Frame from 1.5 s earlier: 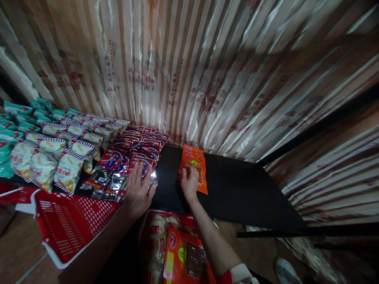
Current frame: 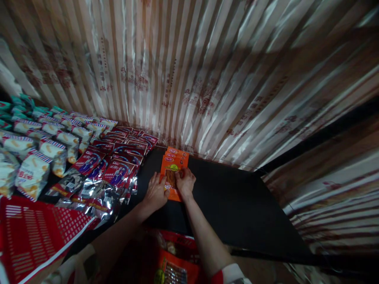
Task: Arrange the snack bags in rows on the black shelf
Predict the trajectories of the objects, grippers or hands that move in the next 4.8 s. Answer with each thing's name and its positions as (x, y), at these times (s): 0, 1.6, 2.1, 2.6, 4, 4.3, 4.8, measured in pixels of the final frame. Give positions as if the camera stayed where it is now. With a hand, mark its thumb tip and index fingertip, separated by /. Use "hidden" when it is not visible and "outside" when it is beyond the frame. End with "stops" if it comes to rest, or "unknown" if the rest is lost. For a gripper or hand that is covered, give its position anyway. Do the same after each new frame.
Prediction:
stack of orange snack packets: (174, 173) (158, 169) stops
orange snack packet: hidden outside outside (163, 282) (143, 278) (140, 279) (151, 235)
left hand: (166, 189)/(165, 177) outside/(150, 263) (136, 282)/(143, 281) (143, 278)/(141, 273) (141, 277)/(147, 270) (139, 267)/(144, 262) (148, 225)/(149, 219)
right hand: (177, 172)/(181, 168) (175, 276)/(171, 255) (180, 273)/(177, 274) (181, 283)/(183, 282) outside outside (165, 226)/(165, 222)

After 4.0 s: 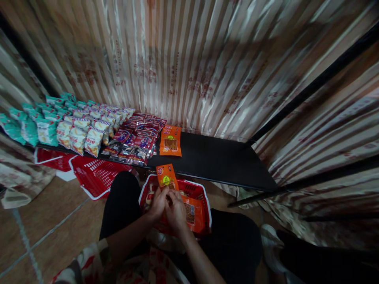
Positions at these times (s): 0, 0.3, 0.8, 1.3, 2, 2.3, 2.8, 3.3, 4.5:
orange snack packet: (169, 186) (168, 185) (171, 168) (173, 148) (173, 149) (173, 150) (173, 151) stops
left hand: (168, 186)/(170, 186) (166, 182)/(168, 183) (170, 161)/(169, 160) unknown
right hand: (166, 199)/(162, 192) (174, 190)/(172, 187) (179, 162)/(179, 164) (178, 142)/(178, 142) (180, 145)/(182, 145) (180, 146)/(182, 146) (180, 147)/(182, 146) (182, 141)/(184, 141) (180, 137)/(182, 139)

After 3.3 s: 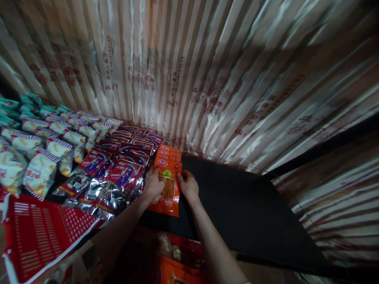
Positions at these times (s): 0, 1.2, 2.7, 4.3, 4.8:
orange snack packet: (166, 189) (168, 191) (174, 191) (176, 191) (166, 186)
left hand: (162, 177)/(160, 168) (161, 176)/(161, 168) (169, 180)/(172, 169) (169, 183)/(170, 177) (158, 178)/(162, 173)
right hand: (180, 174)/(183, 172) (178, 166)/(179, 168) (182, 165)/(187, 159) (167, 163)/(167, 157) unknown

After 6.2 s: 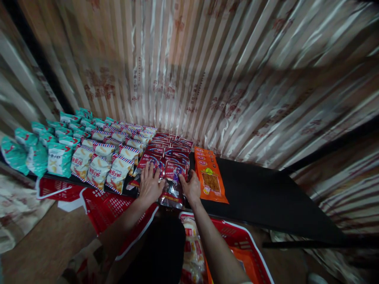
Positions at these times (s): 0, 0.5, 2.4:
stack of red and silver snack bags: (175, 170) (177, 170) (192, 178)
left hand: (163, 179)/(160, 169) (174, 180)/(170, 169) (178, 177)/(176, 168)
right hand: (181, 174)/(191, 170) (181, 166)/(195, 165) (193, 162)/(195, 162)

